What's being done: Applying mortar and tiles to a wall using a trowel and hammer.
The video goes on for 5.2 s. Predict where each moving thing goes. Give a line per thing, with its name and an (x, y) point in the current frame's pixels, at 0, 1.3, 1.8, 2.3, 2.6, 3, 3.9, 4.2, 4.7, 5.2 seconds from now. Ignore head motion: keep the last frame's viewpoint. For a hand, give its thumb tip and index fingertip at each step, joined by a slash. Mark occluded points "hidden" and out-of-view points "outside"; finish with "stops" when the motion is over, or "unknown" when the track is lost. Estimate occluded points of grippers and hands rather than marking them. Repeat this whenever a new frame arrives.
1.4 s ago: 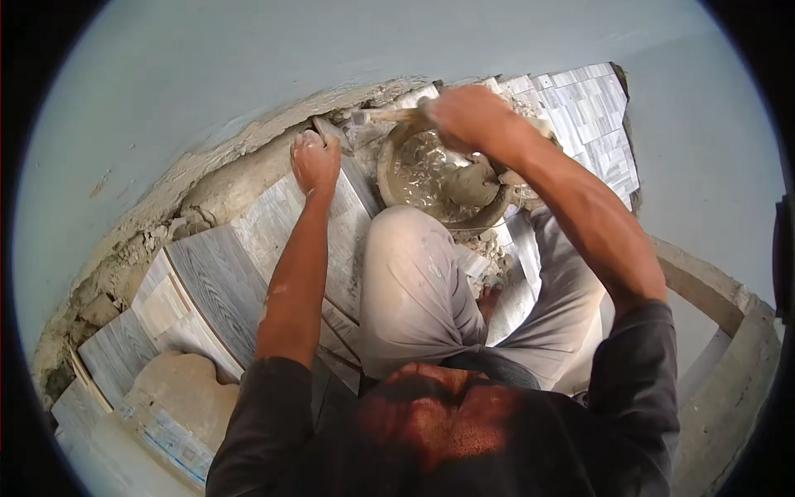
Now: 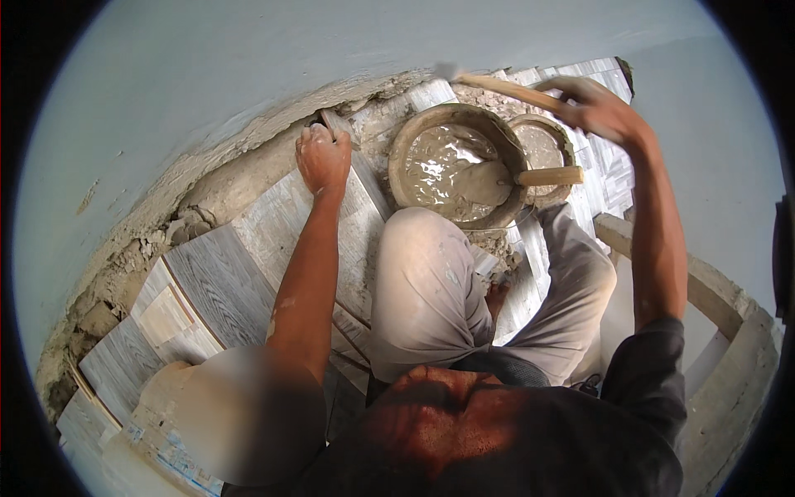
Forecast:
hatchet hammer with wooden handle: (509, 89) (643, 227) (641, 227) (638, 224) (635, 219) (634, 216) (631, 218) stops
left hand: (337, 131)/(326, 139) (341, 145)/(336, 142) (350, 139)/(344, 138) (353, 133)/(346, 130) (360, 132)/(352, 128) (361, 139)/(356, 134) (356, 137)/(352, 134) (355, 138)/(350, 136) (364, 130)/(359, 127) (344, 142)/(339, 140)
right hand: (561, 119)/(541, 89) (633, 240)/(630, 226) (632, 242)/(630, 229) (629, 238)/(628, 219) (626, 234)/(623, 220) (624, 232)/(621, 218) (623, 230)/(619, 214) stops

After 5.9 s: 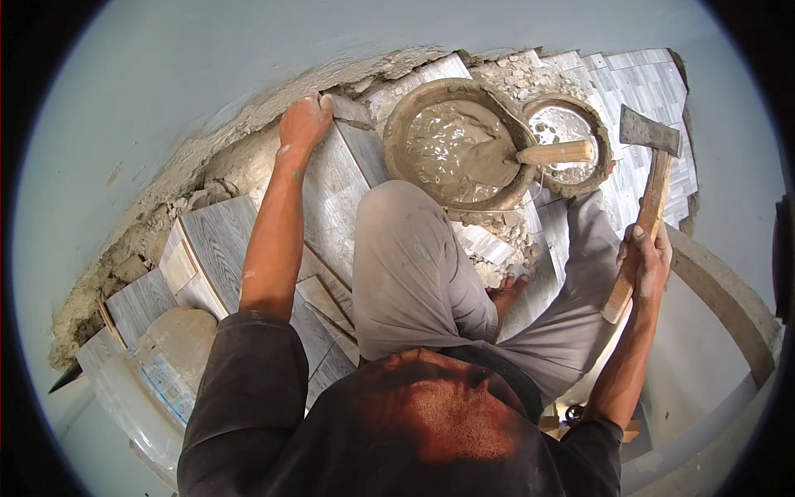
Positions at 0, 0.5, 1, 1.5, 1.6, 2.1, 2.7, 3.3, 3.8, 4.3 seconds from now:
hatchet hammer with wooden handle: (650, 209) (640, 214) (640, 215) (650, 203) (671, 199) (647, 190) (645, 182) (504, 56) (437, 51) (408, 81)
left hand: (330, 97)/(316, 104) (330, 104)/(320, 112) (332, 105)/(323, 111) (332, 108)/(326, 115) (333, 108)/(325, 113) (337, 107)/(322, 112) (337, 107)/(324, 112) (343, 111)/(332, 116) stops
right hand: (638, 226)/(638, 205) (627, 232)/(627, 213) (628, 232)/(626, 217) (634, 225)/(639, 200) (643, 219)/(650, 187) (633, 204)/(635, 174) (629, 198)/(631, 169) (491, 27)/(524, 20) (424, 43)/(443, 36) (395, 82)/(407, 78)

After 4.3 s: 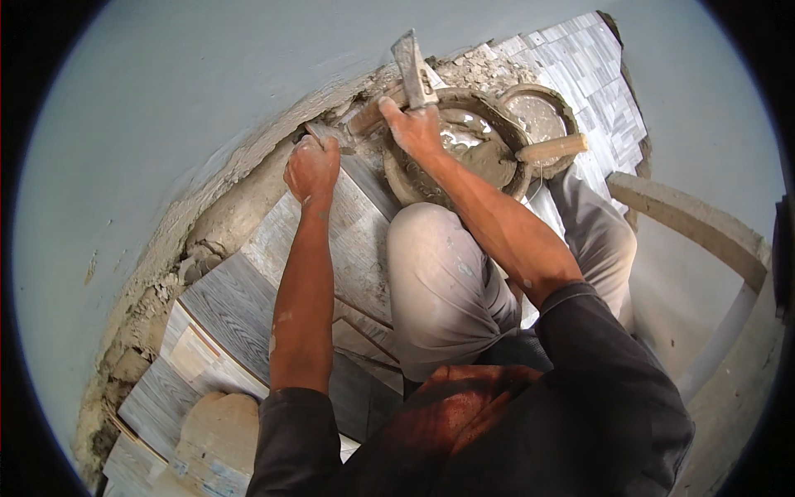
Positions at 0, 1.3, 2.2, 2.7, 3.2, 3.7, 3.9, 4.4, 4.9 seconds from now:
hatchet hammer with wooden handle: (395, 97) (386, 101) (426, 95) (645, 204) (626, 232) (599, 324) (480, 345) (372, 294) (375, 307)
left hand: (327, 139)/(315, 148) (326, 139)/(315, 149) (326, 135)/(317, 146) (304, 129)/(305, 133) (321, 148)/(312, 137) (309, 243)/(308, 224) (302, 295)/(299, 275) (265, 289)/(268, 273) (316, 207)/(305, 202)
right hand: (384, 100)/(392, 93) (374, 103)/(386, 109) (424, 85)/(428, 77) (677, 200)/(674, 177) (637, 219)/(635, 204) (577, 293)/(564, 248) (434, 325)/(407, 293) (341, 284)/(337, 266) (354, 305)/(354, 299)

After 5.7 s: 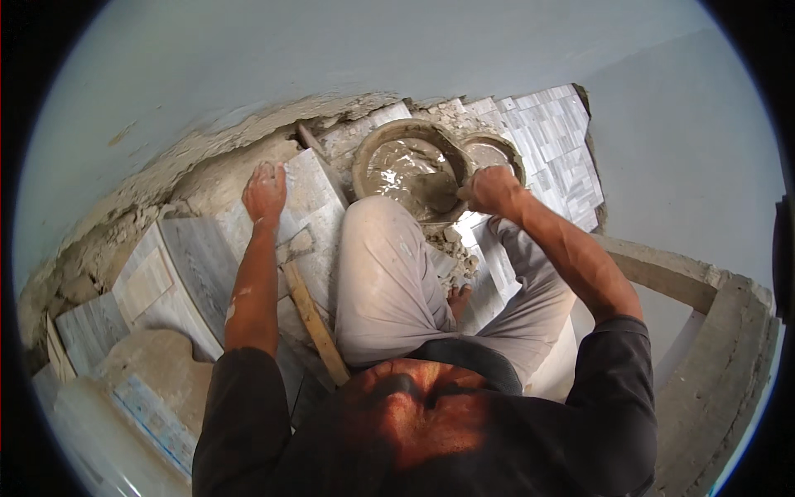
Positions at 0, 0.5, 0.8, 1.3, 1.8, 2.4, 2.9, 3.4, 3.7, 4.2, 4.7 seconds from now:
trowel with wooden handle: (457, 193) (505, 196) (543, 178) (490, 184) (516, 159) (502, 181) (518, 177) (504, 188) (515, 165) (492, 176) (517, 160)
right hand: (476, 199)/(478, 197) (541, 228)/(539, 202) (565, 198)/(564, 187) (484, 204)/(487, 202) (524, 175)/(524, 174) (494, 201)/(505, 201) (520, 194)/(521, 195) (492, 221)/(512, 215) (529, 181)/(527, 172) (493, 196)/(497, 197) (522, 169)/(523, 170)

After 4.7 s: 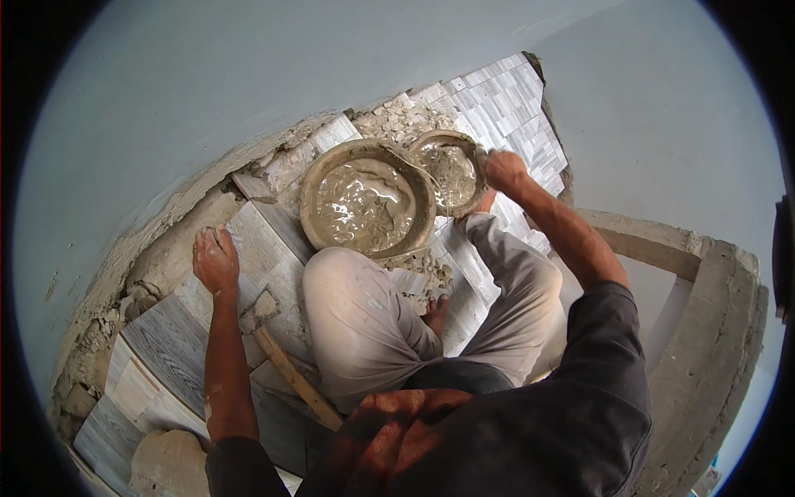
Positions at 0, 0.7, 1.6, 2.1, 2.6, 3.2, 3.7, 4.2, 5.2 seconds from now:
trowel with wooden handle: (478, 155) (475, 173) (466, 182) (462, 177) (479, 166) (495, 188) (466, 187) (476, 196) (463, 203)
right hand: (485, 166)/(486, 166) (491, 195)/(493, 192) (465, 203)/(473, 197) (458, 196)/(470, 192) (484, 189)/(488, 185) (505, 191)/(510, 193) (475, 184)/(471, 177) (488, 192)/(502, 188) (465, 199)/(471, 193)

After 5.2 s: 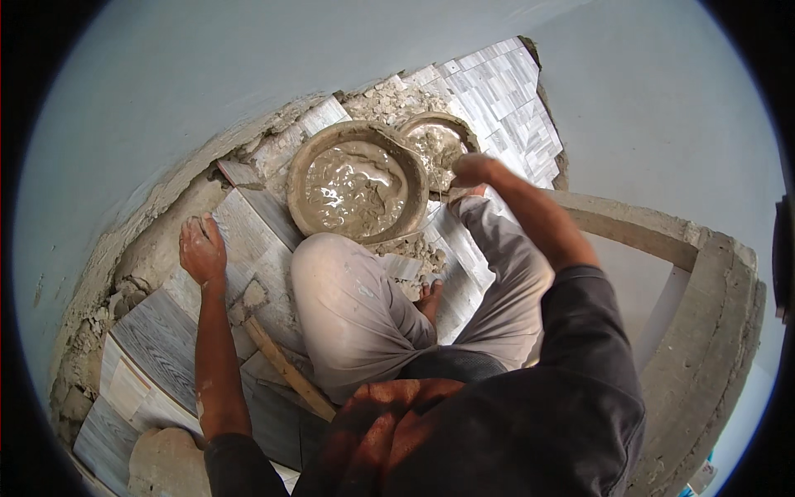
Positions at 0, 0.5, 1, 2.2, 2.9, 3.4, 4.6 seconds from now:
trowel with wooden handle: (457, 186) (467, 157) (443, 170) (448, 170) (426, 157) (471, 165) (452, 174)
right hand: (459, 183)/(465, 176) (480, 162)/(493, 157) (445, 176)/(453, 172) (467, 175)/(468, 170) (441, 165)/(445, 164) (483, 175)/(482, 171) (462, 169)/(471, 162)

